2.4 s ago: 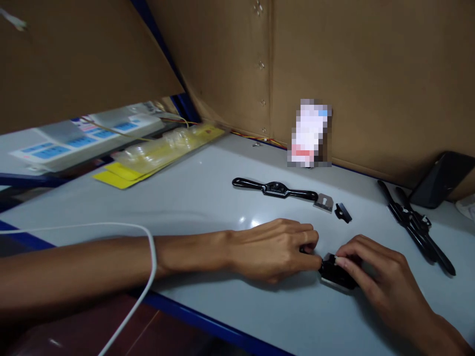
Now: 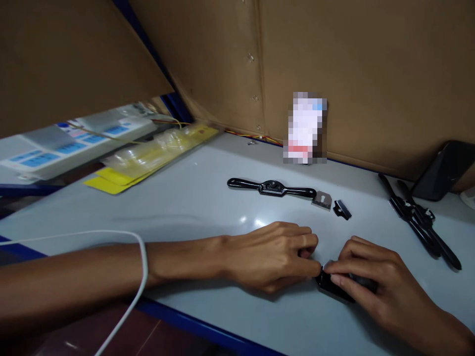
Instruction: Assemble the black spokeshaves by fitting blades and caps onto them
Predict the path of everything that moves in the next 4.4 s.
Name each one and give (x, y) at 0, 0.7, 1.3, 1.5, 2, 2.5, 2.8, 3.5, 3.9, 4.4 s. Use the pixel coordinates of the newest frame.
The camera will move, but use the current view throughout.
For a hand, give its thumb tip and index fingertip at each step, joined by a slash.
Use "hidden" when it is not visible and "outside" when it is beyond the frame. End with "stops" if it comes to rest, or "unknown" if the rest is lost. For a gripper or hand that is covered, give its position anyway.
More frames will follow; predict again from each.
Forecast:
black spokeshave: (332, 285) (337, 285) (332, 282) (327, 279) (336, 285) (328, 280) (337, 284) (334, 284) (337, 285) (323, 279)
right hand: (334, 270)/(320, 279) (334, 265)/(335, 279) (344, 267)/(343, 284) (344, 262)/(344, 292) (339, 262)/(330, 271) (344, 264)/(343, 287) (343, 255)/(343, 266) (344, 255)/(358, 288) (343, 265)/(332, 269) (335, 268)/(338, 295)

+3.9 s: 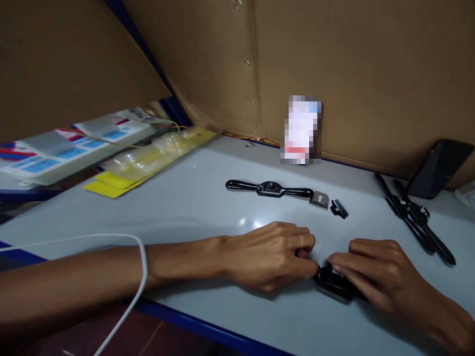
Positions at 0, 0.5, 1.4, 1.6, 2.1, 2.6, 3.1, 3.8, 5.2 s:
black spokeshave: (334, 283) (320, 277) (330, 283) (330, 282) stops
left hand: (303, 268)/(302, 275) (302, 269)/(304, 276) (300, 269)/(302, 275) (300, 268)/(300, 277) (299, 268)/(302, 275) (302, 269)/(302, 276) (307, 270)/(307, 272) (310, 270)/(312, 266) (307, 263)/(311, 261)
right hand: (340, 263)/(329, 267) (332, 266)/(335, 292) (336, 263)/(347, 287) (345, 265)/(349, 288) (354, 248)/(346, 264) (354, 246)/(341, 254) (357, 252)/(351, 280) (348, 252)/(349, 273) (336, 268)/(320, 263)

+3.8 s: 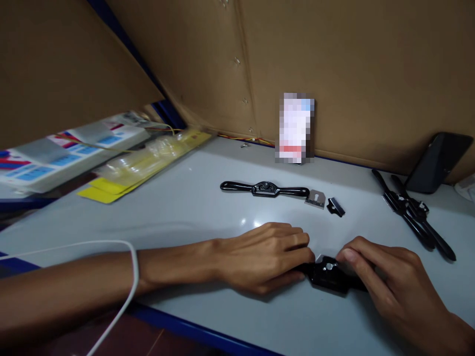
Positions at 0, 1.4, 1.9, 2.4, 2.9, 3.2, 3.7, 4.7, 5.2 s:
black spokeshave: (330, 276) (327, 278) (329, 279) (325, 262) (324, 263) (349, 268) (392, 230) (393, 218) (393, 213)
black spokeshave: (265, 189) (265, 189) (265, 189) (265, 189) (265, 189) (265, 189) (266, 187) (325, 254) (329, 244)
left hand: (306, 271)/(308, 266) (304, 263)/(308, 261) (295, 256)/(311, 261) (302, 259)/(323, 242) (304, 260)/(317, 250) (308, 251)/(319, 231) (276, 196)/(281, 192) (319, 264)/(340, 242) (311, 245)/(311, 236)
right hand: (344, 251)/(345, 273) (333, 268)/(317, 263) (327, 269)/(327, 272) (350, 268)/(329, 251) (348, 270)/(325, 254) (392, 270)/(361, 264) (413, 246)/(406, 252) (350, 210)/(352, 199) (432, 186)/(444, 180)

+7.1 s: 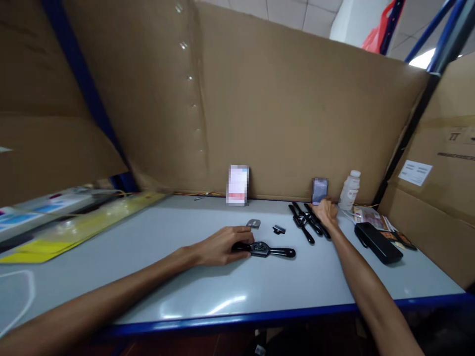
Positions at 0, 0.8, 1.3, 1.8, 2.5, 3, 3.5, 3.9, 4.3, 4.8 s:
slotted steel blade: (253, 223) (253, 223) (253, 223) (253, 223) (253, 226) (254, 230) (264, 232) (264, 232) (273, 233) (279, 236)
black smartphone: (320, 191) (327, 209) stops
left hand: (250, 252)/(251, 250) (251, 251)/(254, 247) (250, 251)/(255, 247) (254, 243)/(258, 236) (249, 231)/(251, 222) (251, 230)/(253, 222) (252, 238)/(264, 218) (252, 251)/(253, 246) (250, 253)/(256, 250) (250, 250)/(257, 248)
right hand: (318, 204)/(324, 200) (330, 207)/(335, 203) (280, 225)/(282, 219) (278, 226)/(280, 220) (277, 233)/(278, 226) (278, 225)/(280, 219) (294, 208)/(297, 203) (285, 216)/(286, 210) (273, 230)/(277, 223) (278, 230)/(281, 224)

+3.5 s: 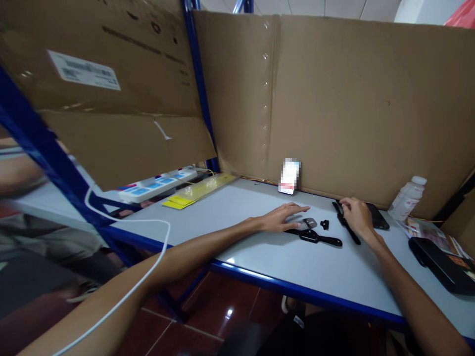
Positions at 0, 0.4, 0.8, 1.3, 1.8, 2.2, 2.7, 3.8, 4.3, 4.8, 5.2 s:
slotted steel blade: (310, 222) (310, 222) (317, 226) (321, 230) (313, 232) (312, 235) (311, 234) (311, 235) (311, 235) hidden hidden
small black cap: (324, 224) (324, 224) hidden hidden hidden hidden hidden (326, 222) (312, 229) (310, 234) (312, 233)
left hand: (301, 225)/(311, 210) (299, 237)/(300, 232) (297, 238)/(302, 236) (297, 235)/(302, 235) (298, 233)/(303, 233) (298, 234)/(303, 234) (298, 234)/(303, 234) (297, 235)/(303, 234) (297, 235)/(304, 234) (284, 201)/(284, 194) (264, 191)/(263, 185)
right hand: (338, 207)/(340, 202) (328, 213)/(330, 207) (317, 223)/(319, 218) (320, 224)/(322, 220) (309, 224)/(309, 221) (305, 228)/(305, 225) (306, 226)/(306, 222) (320, 220)/(321, 216) (310, 225)/(310, 221) (308, 227)/(309, 224) (316, 217)/(317, 213)

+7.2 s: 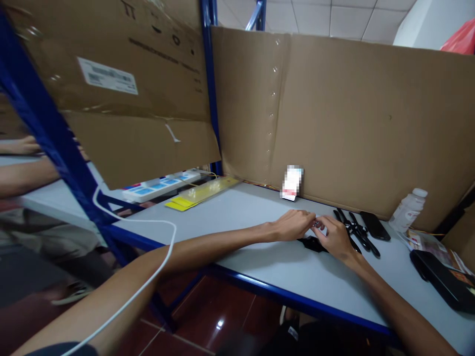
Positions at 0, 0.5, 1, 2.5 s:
left hand: (316, 231)/(315, 223) (306, 250)/(311, 241) (309, 249)/(309, 242) (310, 247)/(316, 241)
right hand: (309, 227)/(311, 224) (312, 233)/(315, 233) (308, 237)/(312, 237) (314, 234)/(317, 232)

